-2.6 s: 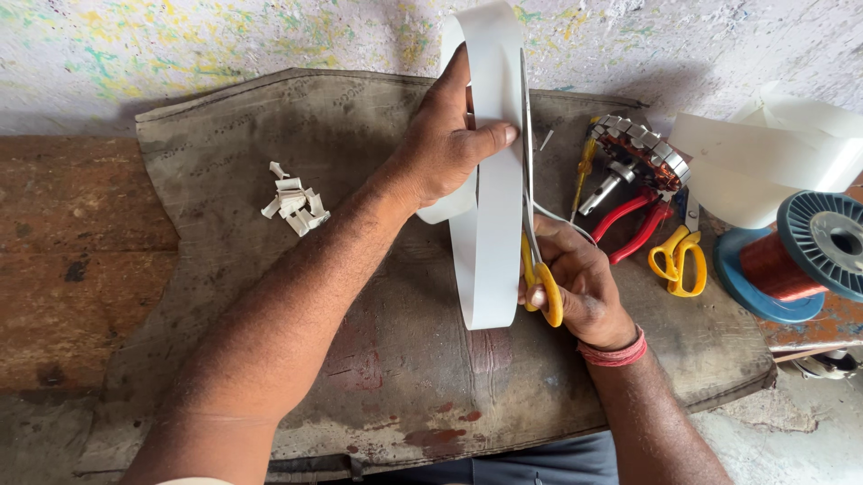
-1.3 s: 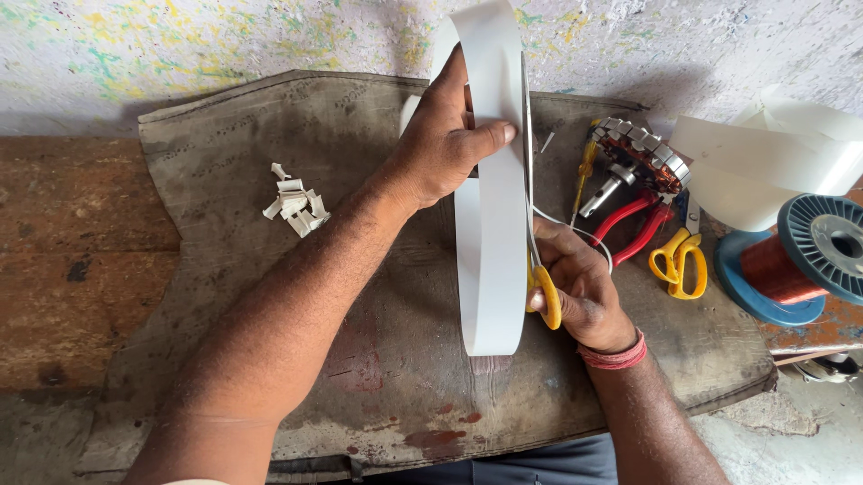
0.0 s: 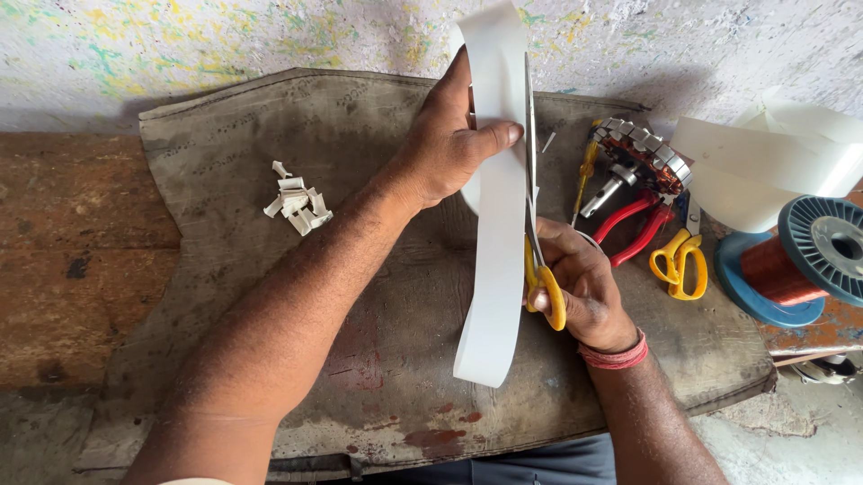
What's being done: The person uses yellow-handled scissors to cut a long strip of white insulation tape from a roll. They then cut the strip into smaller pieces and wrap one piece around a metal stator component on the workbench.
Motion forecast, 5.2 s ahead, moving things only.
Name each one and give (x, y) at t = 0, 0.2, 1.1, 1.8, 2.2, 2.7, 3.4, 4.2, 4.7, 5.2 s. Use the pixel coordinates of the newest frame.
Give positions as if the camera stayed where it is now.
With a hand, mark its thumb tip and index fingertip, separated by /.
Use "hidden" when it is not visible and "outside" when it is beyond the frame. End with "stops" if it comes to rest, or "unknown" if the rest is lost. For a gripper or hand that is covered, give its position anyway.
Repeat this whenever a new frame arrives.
large yellow-handled scissors: (533, 232) (532, 229) (528, 230) (527, 228) (542, 224) (515, 234) (513, 230) (514, 231) (512, 230) (533, 227)
long white insulation strip: (499, 242) (494, 243) (496, 252) (488, 251) (507, 258) (485, 258) (470, 258) (484, 266) (471, 265) (499, 277)
left hand: (513, 132)/(502, 52) (511, 132)/(497, 48) (505, 126)/(495, 47) (506, 130)/(494, 42) (530, 161)/(524, 71) (473, 91)/(453, 12) (473, 89)/(454, 14) (471, 92)/(451, 16) (471, 94)/(452, 11) (513, 143)/(508, 63)
right hand: (532, 296)/(519, 226) (528, 297)/(521, 226) (528, 297)/(517, 228) (525, 293)/(521, 228) (534, 286)/(531, 220) (520, 305)/(509, 232) (512, 307)/(509, 235) (520, 307)/(508, 233) (513, 304)/(508, 234) (530, 287)/(522, 222)

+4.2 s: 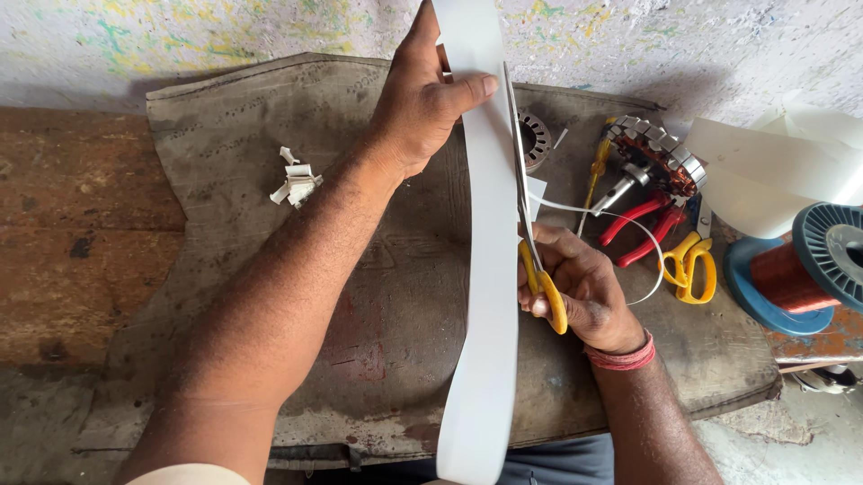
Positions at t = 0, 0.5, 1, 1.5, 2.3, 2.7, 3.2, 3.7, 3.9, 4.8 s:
large yellow-handled scissors: (526, 229) (523, 227) (545, 225) (544, 224) (540, 227) (544, 226) (531, 227) (545, 226) stops
long white insulation strip: (494, 263) (480, 262) (508, 275) (499, 276) (502, 283) (506, 283) (502, 286) (511, 293) stops
left hand: (489, 85)/(471, 6) (488, 87)/(472, 1) (528, 139)/(526, 57) (525, 138)/(520, 51) (523, 124)/(510, 36) (528, 130)/(518, 44) (509, 99)/(501, 34) (527, 132)/(524, 57) (534, 136)/(531, 63) (531, 135)/(526, 56)
right hand: (529, 305)/(519, 230) (522, 302)/(519, 231) (540, 286)/(533, 220) (536, 287)/(533, 223) (535, 292)/(526, 225) (535, 293)/(531, 224) (523, 290)/(522, 228) (537, 285)/(530, 222) stops

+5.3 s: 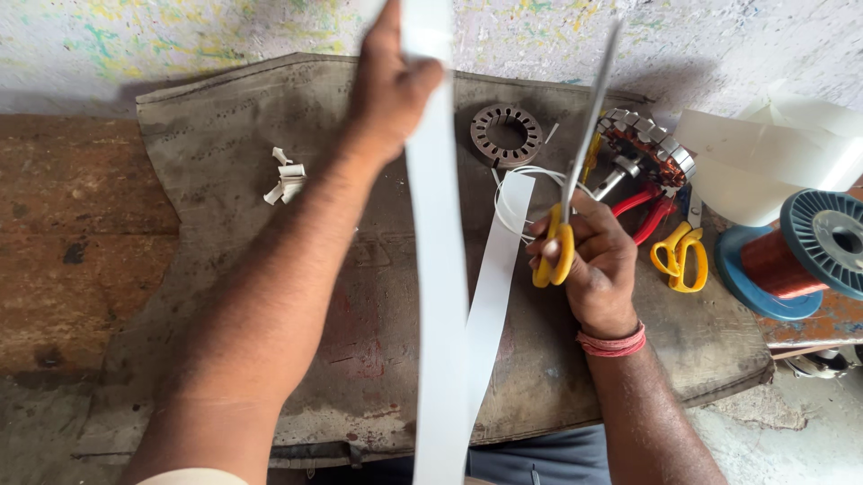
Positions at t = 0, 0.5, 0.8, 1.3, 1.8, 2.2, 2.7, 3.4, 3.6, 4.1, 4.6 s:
large yellow-handled scissors: (569, 189) (578, 221) (468, 221) (453, 223) stops
long white insulation strip: (442, 310) (374, 357) (368, 362) (362, 367) (386, 371) (321, 381) (320, 374) (325, 379) (331, 371) (335, 369) (418, 368)
thin curly white offcut: (533, 171) (533, 171) (533, 171) (549, 195) (811, 106) (771, 102) hidden hidden hidden hidden hidden
left hand: (437, 71)/outside (387, 64)/(383, 28) (394, 51)/(389, 39) (403, 64)/(393, 62) (413, 76)/(403, 75) (425, 85)/(417, 81) (439, 125)/(434, 108) (485, 137)/(491, 125) (493, 140)/(499, 128) (504, 142)/(507, 128) (500, 239)/(489, 233)
right hand: (546, 244)/(558, 196) (559, 271)/(584, 244) (468, 263)/(490, 252) (513, 239)/(518, 223) (759, 98)/(754, 92) (620, 162)/(630, 127) (505, 176)/(500, 138) (527, 139)/(547, 93) (520, 151)/(539, 99) (552, 122)/(554, 106) (583, 123)/(586, 100)

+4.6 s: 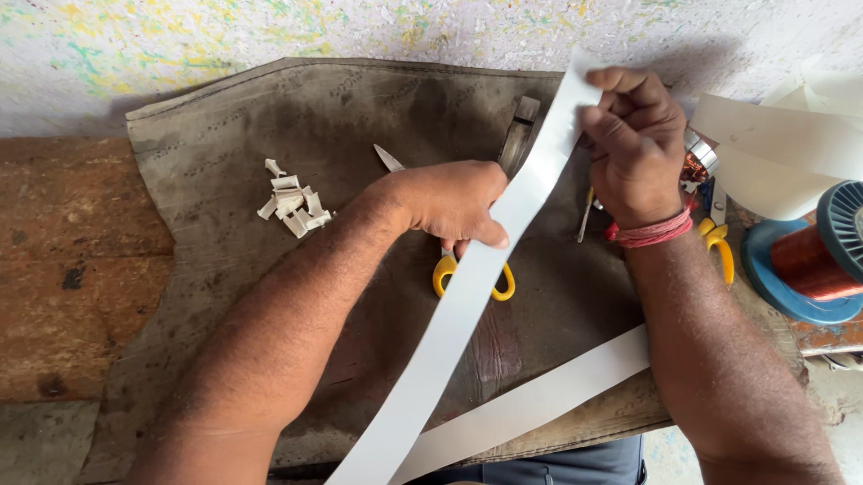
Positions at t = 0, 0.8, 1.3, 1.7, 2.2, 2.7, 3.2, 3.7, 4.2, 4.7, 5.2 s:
large yellow-handled scissors: (449, 240) (449, 240) (449, 240) (449, 240) (449, 240) (449, 240) (449, 240) (447, 222) (565, 155) (547, 193) (543, 201)
long white insulation strip: (421, 384) (482, 376) (491, 372) (482, 374) (477, 376) (425, 382) (416, 384) (333, 388) (327, 395) (309, 416) (313, 415)
slotted metal stator ring: (519, 135) (491, 138) (470, 107) (479, 106) (480, 107) (471, 155) stops
left hand: (505, 242)/(494, 234) (510, 124)/(493, 77) (473, 96)/(472, 64) (478, 142)/(476, 48) (480, 137)/(471, 46) (511, 169)/(523, 106) (516, 155)/(501, 145) (442, 71)/(444, 74) (455, 88)/(457, 91) (481, 119)/(481, 119) (476, 99)/(478, 92)
right hand: (594, 111)/(597, 84) (565, 146)/(563, 116) (504, 164)/(501, 158) (488, 159)/(505, 148) (490, 154)/(503, 144) (546, 165)/(547, 155) (512, 179)/(516, 170) (460, 274)/(464, 236) (595, 197)/(579, 140) (587, 251)/(551, 196) (568, 258)/(545, 198)

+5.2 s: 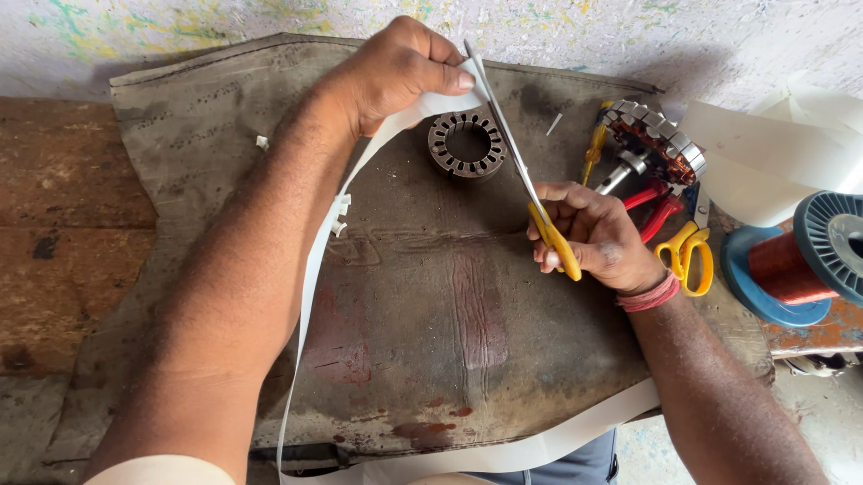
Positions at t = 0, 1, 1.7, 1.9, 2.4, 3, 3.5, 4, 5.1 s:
large yellow-handled scissors: (530, 191) (530, 190) (536, 190) (541, 174) (547, 186) (549, 191) (549, 191) (549, 191) (503, 236)
long white insulation strip: (291, 397) (287, 399) (289, 398) (302, 380) (420, 356) (576, 248) (570, 7) (596, 73) (591, 91)
left hand: (469, 89)/(471, 84) (472, 87)/(473, 84) (470, 91)/(468, 93) (472, 57)/(467, 60) (491, 27)/(477, 22) outside (376, 46)/(372, 20) (400, 58)/(393, 52) (398, 78)/(405, 68)
right hand: (552, 251)/(532, 193) (551, 254)/(535, 194) (553, 250)/(539, 196) (554, 235)/(547, 184) (542, 226)/(553, 210) (582, 309)/(543, 232) (730, 171)/(749, 125) (572, 186)/(587, 174) (558, 268)/(530, 223)

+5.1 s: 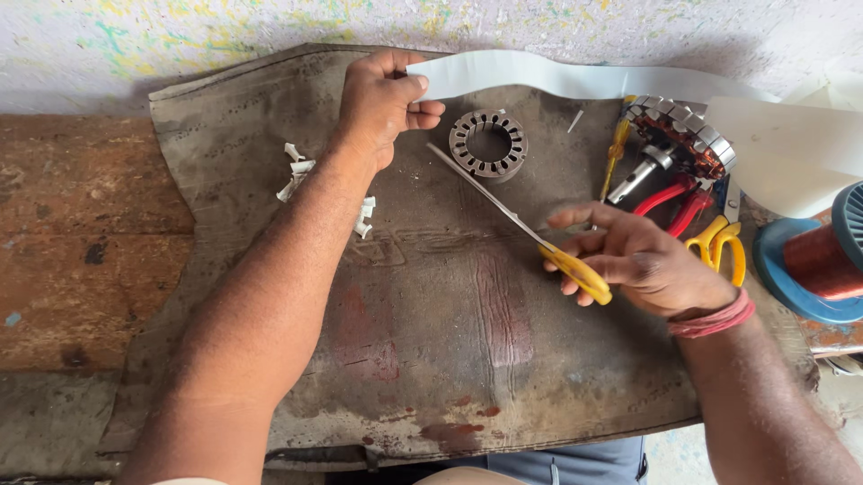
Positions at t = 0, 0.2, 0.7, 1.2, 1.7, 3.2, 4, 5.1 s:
large yellow-handled scissors: (531, 234) (539, 218) (529, 190) (516, 190) (512, 189) (518, 194) (520, 195) (566, 171)
long white insulation strip: (620, 82) (621, 77) (643, 73) (630, 78) (629, 77) (640, 78) (637, 81) (744, 131)
left hand: (422, 77)/(428, 66) (427, 67)/(430, 59) (451, 67)/(451, 61) (472, 84)/(473, 80) (470, 85)/(475, 79) (473, 87)/(477, 78) (472, 85)/(475, 77) (492, 127)/(492, 120)
right hand: (588, 266)/(557, 220) (580, 259)/(539, 208) (556, 232)/(522, 178) (542, 240)/(519, 179) (543, 240)/(517, 180) (543, 241)/(520, 182) (542, 242)/(522, 182) (562, 217)/(575, 202)

